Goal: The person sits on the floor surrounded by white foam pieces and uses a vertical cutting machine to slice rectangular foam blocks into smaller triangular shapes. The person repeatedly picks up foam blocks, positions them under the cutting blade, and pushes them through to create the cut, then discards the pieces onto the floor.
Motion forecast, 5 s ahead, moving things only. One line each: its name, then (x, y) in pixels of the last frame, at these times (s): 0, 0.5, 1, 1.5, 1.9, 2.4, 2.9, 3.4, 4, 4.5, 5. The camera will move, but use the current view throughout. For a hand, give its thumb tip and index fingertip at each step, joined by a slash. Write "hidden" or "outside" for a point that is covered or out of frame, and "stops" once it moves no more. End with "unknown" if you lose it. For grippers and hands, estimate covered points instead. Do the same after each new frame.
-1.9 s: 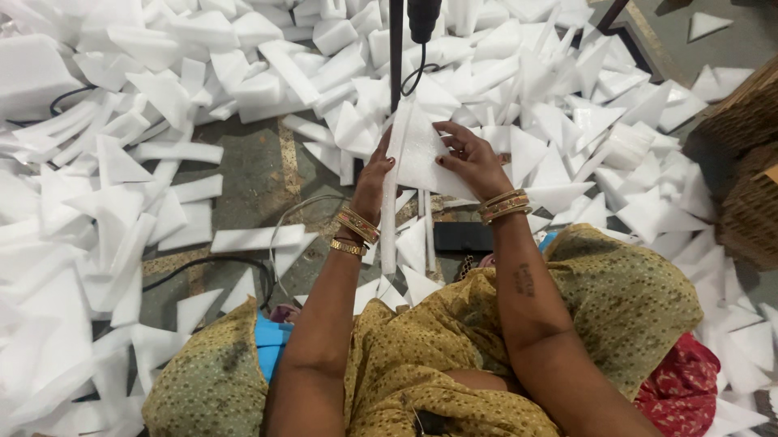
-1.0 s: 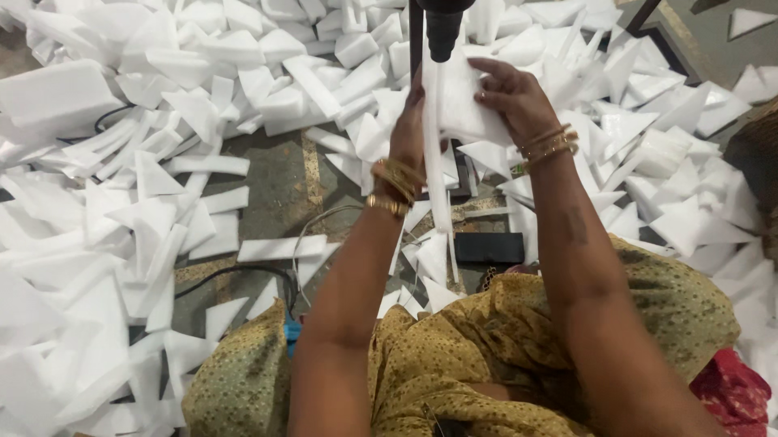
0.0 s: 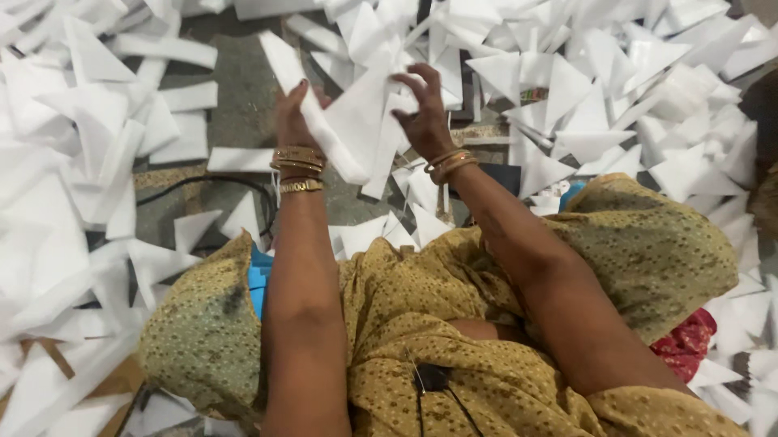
long white foam strip: (312, 109) (331, 117) (367, 124) (368, 119) (384, 116) (399, 109) (428, 44) (402, 95) hidden hidden hidden
white foam triangle: (361, 115) (375, 143) (396, 146) (388, 151) (413, 156) (427, 149) (462, 86) (432, 135) hidden hidden hidden
white foam triangle: hidden hidden (390, 60) (401, 100) (424, 83) (439, 77) (482, 4) (441, 58) hidden hidden hidden
left hand: (303, 84)/(310, 77) (315, 88)/(321, 78) (355, 72)/(355, 59) (379, 83)/(361, 42) (381, 76)/(381, 50) (402, 61)/(404, 36) outside (390, 53)/(391, 10) (5, 163)/(35, 152) (306, 153)/(301, 153) (376, 184)/(363, 173)
right hand: (396, 122)/(392, 100) (420, 193)/(422, 169) (415, 93)/(414, 62) (413, 103)/(413, 82) (443, 93)/(439, 61) (458, 79)/(451, 46) outside (454, 56)/(445, 13) (417, 175)/(420, 164) (392, 173)/(394, 172) (383, 202)/(396, 190)

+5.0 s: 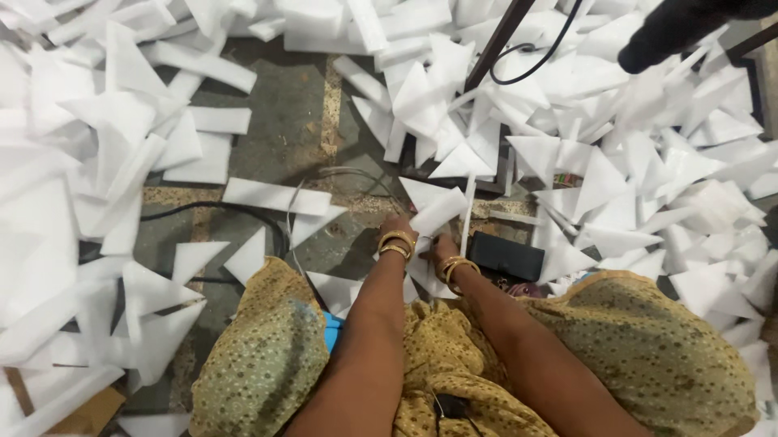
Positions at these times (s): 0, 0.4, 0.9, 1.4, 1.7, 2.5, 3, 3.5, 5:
long white foam strip: (435, 215) (430, 215) (424, 198) (404, 168) (455, 184) (513, 218) (527, 227) (534, 191) (449, 159)
white foam triangle: hidden hidden hidden (467, 243) (526, 173) (543, 190) (549, 191) (557, 149) (481, 154)
left hand: (415, 233)/(402, 219) (410, 239)/(395, 225) (418, 219)/(410, 203) (400, 171)/(401, 166) (445, 165)/(453, 155) (488, 200)/(498, 136) (508, 202)/(516, 146) (508, 137)/(518, 117) (415, 143)/(415, 116)
right hand: (418, 252)/(433, 242) (421, 261)/(417, 244) (423, 281)/(406, 255) (472, 231)/(461, 224) (543, 171)/(542, 142) (563, 194)/(561, 152) (563, 196)/(567, 150) (582, 144)/(577, 106) (503, 164)/(496, 138)

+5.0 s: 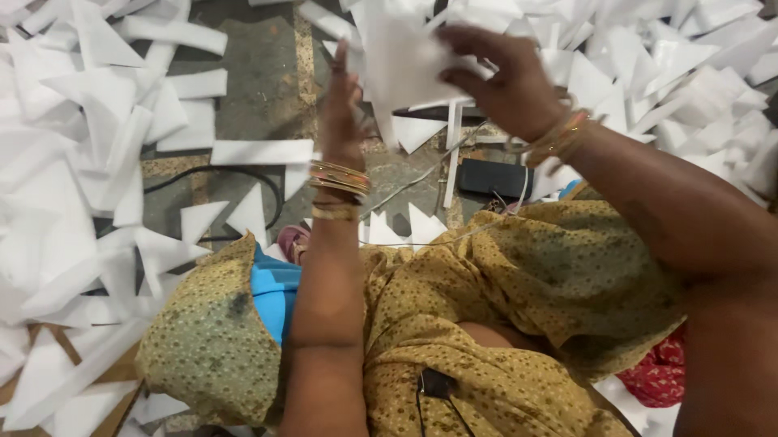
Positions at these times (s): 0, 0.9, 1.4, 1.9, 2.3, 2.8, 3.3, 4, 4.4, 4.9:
long white foam strip: (374, 73) (289, 81) (322, 79) (416, 128) (424, 133) (445, 50) (444, 123) (401, 118) hidden hidden
white foam triangle: (413, 67) (350, 96) (371, 107) (450, 167) (460, 168) (480, 89) (482, 157) (432, 158) hidden hidden
white foam triangle: (416, 131) (439, 169) (449, 185) (460, 100) (463, 101) (498, 8) (490, 77) (451, 87) hidden hidden
left hand: (352, 71)/(353, 44) (272, 75)/(278, 54) (313, 69)/(301, 43) (414, 109)/(406, 61) (424, 116)/(418, 68) outside (445, 90)/(437, 38) (388, 92)/(377, 59) outside (251, 170)/(240, 149)
right hand: (437, 75)/(424, 45) (406, 161)/(405, 144) (444, 171)/(422, 164) (473, 93)/(462, 56) (476, 94)/(468, 55) outside (504, 61)/(494, 12) (478, 74)/(466, 40) (466, 136)/(464, 119) (447, 111)/(448, 97)

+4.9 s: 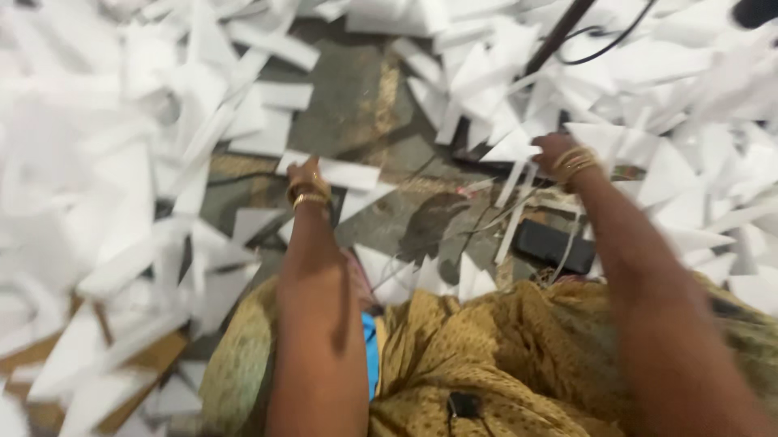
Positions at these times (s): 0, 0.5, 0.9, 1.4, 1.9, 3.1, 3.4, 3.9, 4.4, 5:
long white foam strip: (331, 171) (314, 165) (423, 138) (495, 82) (498, 182) (530, 189) (543, 159) (594, 112) (522, 171) (392, 151)
white foam triangle: (511, 148) (511, 148) (479, 143) (534, 85) (546, 165) (578, 145) (593, 119) (675, 80) (584, 144) (433, 164)
left hand: (322, 180)/(316, 158) (351, 173)/(331, 171) (418, 174)/(406, 131) (491, 97)/(477, 56) (487, 119)/(481, 84) (513, 137)/(516, 80) (527, 94)/(536, 54) (582, 26)/(600, 13) (495, 106)/(501, 78) (376, 115)/(363, 85)
right hand: (531, 157)/(533, 143) (489, 153)/(507, 129) (480, 154)/(498, 148) (498, 107)/(521, 58) (526, 156)/(525, 141) (555, 147)/(561, 99) (572, 117)/(579, 71) (652, 60)/(659, 10) (558, 120)/(564, 72) (465, 172)/(475, 146)

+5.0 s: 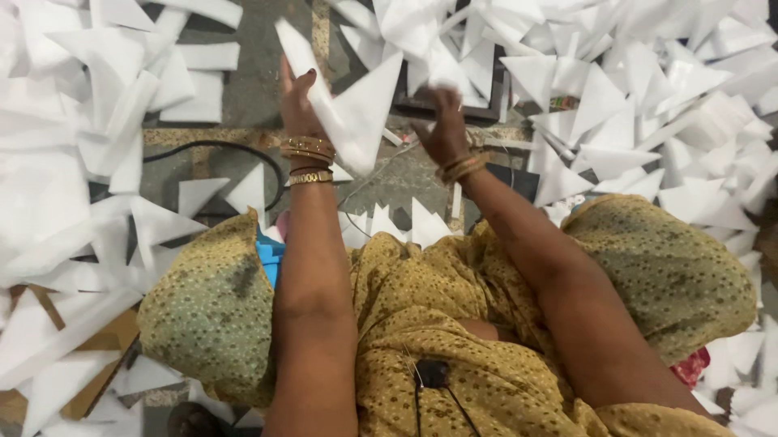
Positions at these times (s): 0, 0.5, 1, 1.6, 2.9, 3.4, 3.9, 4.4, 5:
long white foam strip: (322, 97) (353, 88) (391, 95) (446, 136) (458, 140) (446, 139) (437, 148) (369, 126) hidden
white foam triangle: (365, 112) (396, 118) (420, 135) (475, 177) (492, 172) (475, 179) (462, 191) (390, 165) hidden
white foam triangle: hidden (422, 224) (460, 63) (487, 106) (498, 99) (487, 102) (481, 106) (415, 106) hidden
left hand: (314, 75)/(301, 49) (346, 64)/(335, 34) (395, 70)/(394, 42) (452, 109)/(446, 63) (462, 105)/(461, 63) (468, 132)/(453, 66) (457, 127)/(446, 89) (388, 104)/(375, 86) (39, 61)/(58, 54)
right hand: (410, 132)/(416, 105) (435, 219)/(425, 198) (488, 79)/(490, 56) (497, 109)/(497, 59) (510, 98)/(510, 53) (502, 102)/(507, 59) (488, 157)/(503, 109) (485, 156)/(491, 124) (462, 208)/(456, 191)

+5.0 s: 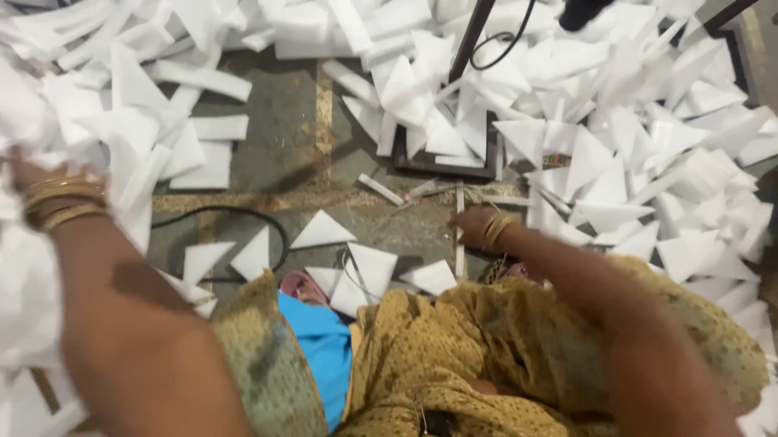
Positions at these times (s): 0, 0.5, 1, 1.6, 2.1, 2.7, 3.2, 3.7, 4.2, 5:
long white foam strip: (348, 21) (348, 21) (349, 49) (381, 163) (442, 194) (436, 201) (447, 207) (458, 187) (476, 153) (352, 185)
white foam triangle: hidden hidden hidden (459, 176) (464, 148) (460, 186) (472, 168) (479, 148) (515, 113) (385, 195)
left hand: (44, 133)/(63, 125) (328, 62)/(319, 55) (365, 87)/(360, 90) (377, 194)/(367, 160) (435, 172)/(430, 165) (424, 161)/(418, 134) (438, 173)/(429, 128) (440, 142)/(441, 102) (454, 93)/(464, 71) (341, 154)/(333, 137)
right hand: (460, 247)/(453, 230) (429, 320)/(407, 299) (429, 300)/(423, 276) (457, 164)/(471, 148) (476, 148)/(493, 116) (462, 186)/(459, 166) (481, 167)/(484, 124) (493, 142)/(495, 118) (532, 93)/(525, 57) (399, 188)/(398, 182)

